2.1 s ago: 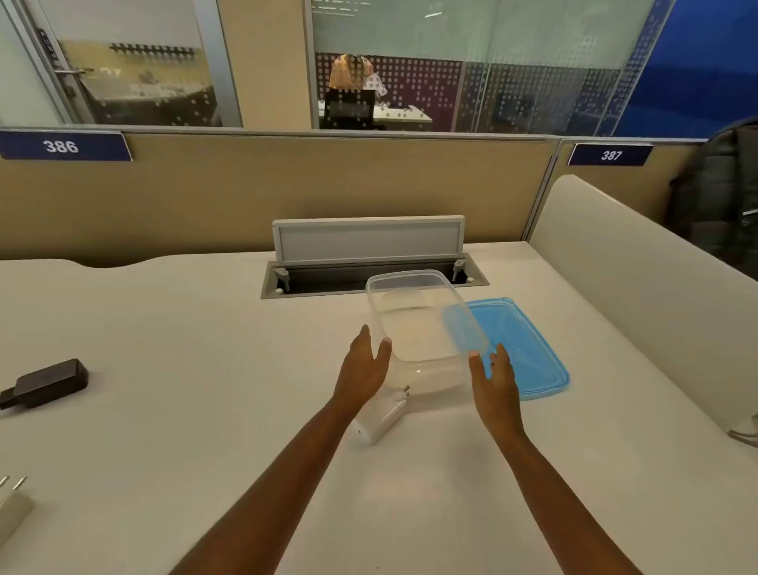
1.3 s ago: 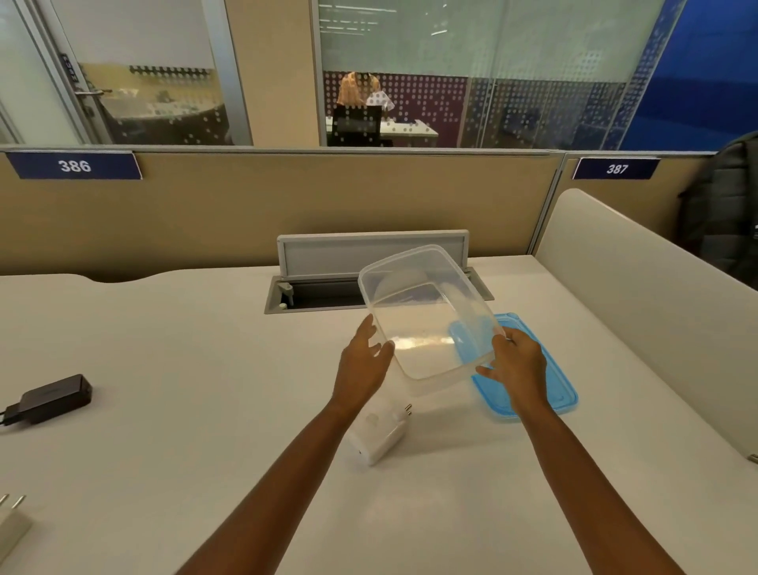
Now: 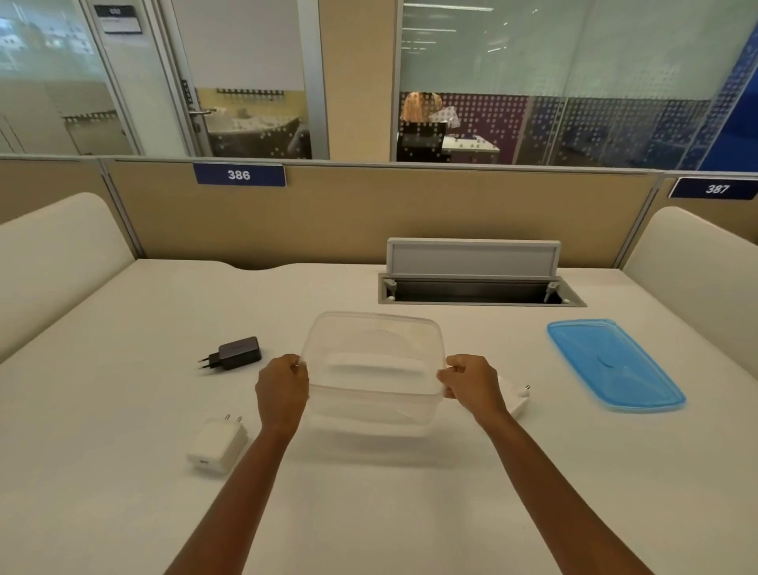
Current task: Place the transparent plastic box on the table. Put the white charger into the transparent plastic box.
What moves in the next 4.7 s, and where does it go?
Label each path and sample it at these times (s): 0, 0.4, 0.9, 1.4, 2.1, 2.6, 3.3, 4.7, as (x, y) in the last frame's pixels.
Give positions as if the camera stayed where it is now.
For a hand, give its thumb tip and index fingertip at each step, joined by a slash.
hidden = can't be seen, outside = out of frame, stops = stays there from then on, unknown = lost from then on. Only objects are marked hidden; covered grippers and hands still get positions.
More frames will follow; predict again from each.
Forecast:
transparent plastic box: (373, 368) (367, 385) stops
small white charger: (218, 445) (218, 445) (218, 445) (218, 445) (228, 435) (301, 335) (336, 373) (335, 379)
left hand: (297, 359)/(305, 373) (293, 380)/(300, 392) (265, 381)/(271, 380) (205, 437)/(199, 413) (188, 438)/(211, 422) (270, 391)/(265, 357) (318, 401)/(306, 345) (401, 387)/(393, 341)
right hand: (445, 377)/(451, 371) (440, 395)/(452, 391) (407, 369)/(411, 350) (214, 478)/(242, 418) (205, 459)/(226, 409) (274, 358)/(302, 309) (333, 396)/(334, 354) (466, 363)/(462, 354)

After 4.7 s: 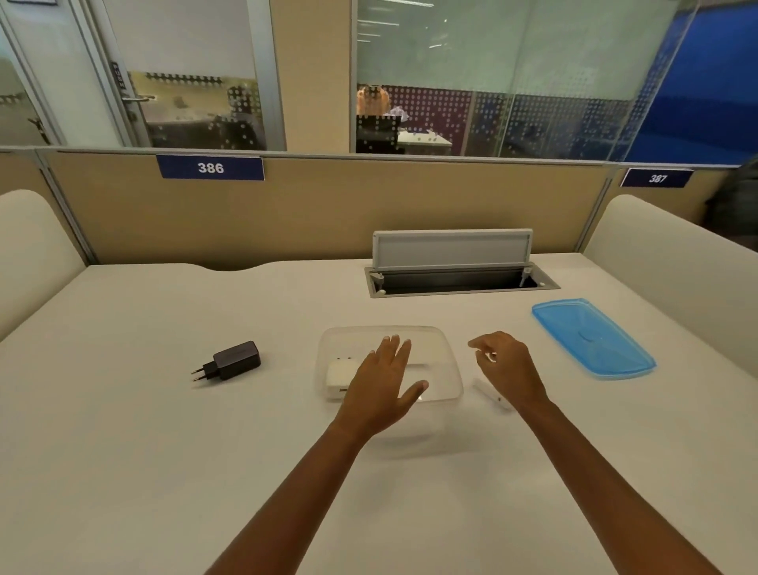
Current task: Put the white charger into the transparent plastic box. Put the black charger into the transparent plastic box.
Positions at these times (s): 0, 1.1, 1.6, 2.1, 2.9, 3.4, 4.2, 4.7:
large white square charger: (493, 392) (497, 356) (427, 338) (384, 369) (375, 381) stops
black charger: (233, 360) (233, 360) (233, 360) (233, 360) (233, 360) (233, 360) (238, 354) (289, 325)
left hand: (425, 378)/(408, 333) (403, 355)/(375, 325) (329, 357)/(317, 336) (323, 360)/(316, 334) (322, 366)/(314, 333) (309, 352)/(298, 334) (239, 368)/(220, 365) (292, 330)/(275, 323)
right hand: (479, 349)/(472, 340) (485, 379)/(509, 339) (424, 369)/(426, 312) (392, 395)/(384, 345) (386, 405)/(374, 356) (328, 383)/(333, 349) (336, 381)/(342, 402) (348, 356)/(339, 357)

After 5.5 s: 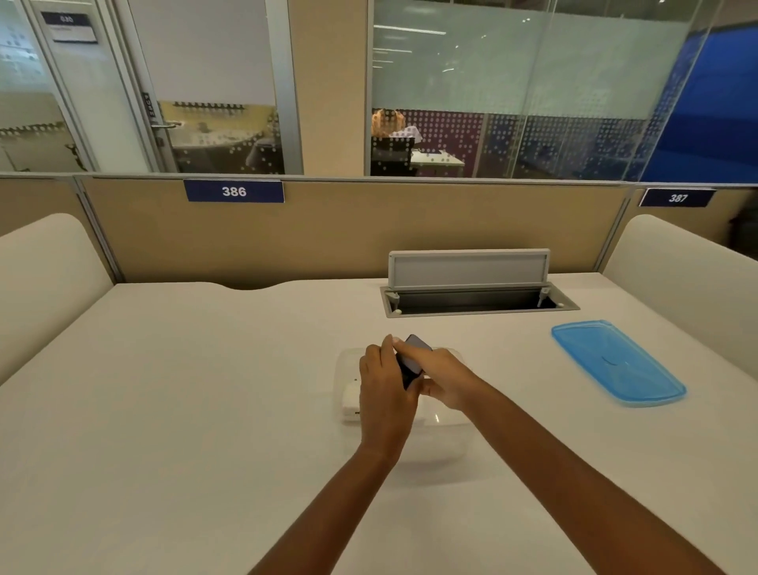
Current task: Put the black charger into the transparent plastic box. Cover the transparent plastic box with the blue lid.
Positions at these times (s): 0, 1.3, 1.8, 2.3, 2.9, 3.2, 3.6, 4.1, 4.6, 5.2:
blue plastic lid: (616, 362) (616, 362) (616, 362) (616, 362) (616, 362) (616, 362) (616, 362) (613, 359) (598, 329) (557, 334)
black charger: (411, 359) (432, 396) (432, 398) (432, 398) (439, 398) stops
left hand: (419, 367)/(391, 331) (353, 384)/(337, 353) (351, 386)/(337, 353) (347, 383)/(335, 355) (450, 443)/(448, 404) (543, 499)/(542, 454) (565, 432)/(545, 398) (563, 425)/(545, 394) (571, 413)/(551, 380) (488, 323)/(481, 310)
right hand: (395, 341)/(399, 356) (429, 389)/(430, 392) (428, 392)/(439, 383) (437, 383)/(440, 383) (490, 408)/(495, 390) (550, 427)/(549, 413) (612, 415)/(617, 392) (630, 393)/(622, 389) (652, 348)/(659, 343) (663, 291)/(656, 287)

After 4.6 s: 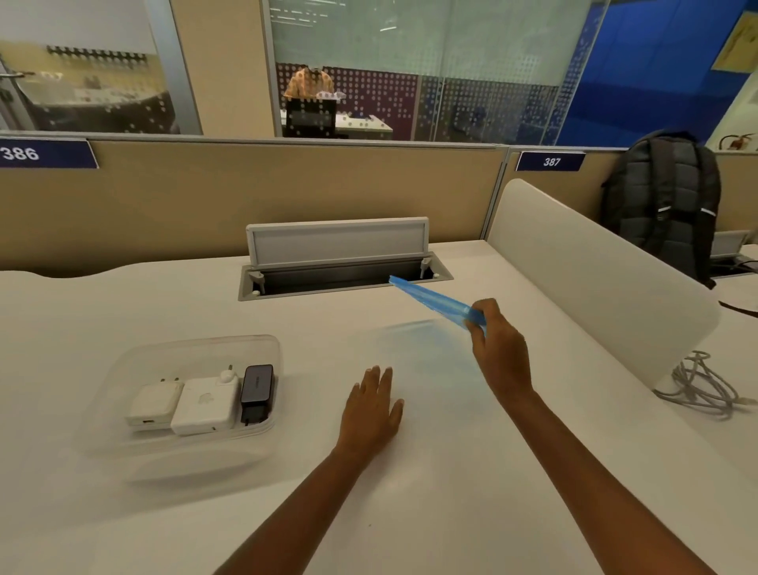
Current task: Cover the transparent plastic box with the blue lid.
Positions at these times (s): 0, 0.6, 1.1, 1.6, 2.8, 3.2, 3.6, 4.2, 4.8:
blue plastic lid: (438, 302) (375, 312) (258, 329) (202, 372) (210, 382) (206, 383) (210, 384) (217, 384) (229, 387)
left hand: (398, 394)/(386, 360) (276, 308)/(280, 291) (146, 348)/(164, 335) (83, 386)/(91, 397) (103, 420)/(108, 402) (103, 421)/(118, 415) (104, 418)/(116, 412) (130, 345)/(119, 364) (140, 344)/(145, 354)
right hand: (468, 321)/(475, 315) (444, 262)/(438, 258) (312, 327)/(324, 313) (263, 373)/(280, 382) (263, 382)/(288, 372) (265, 402)/(267, 405) (275, 409)/(280, 408) (271, 348)/(274, 362) (270, 336)/(275, 353)

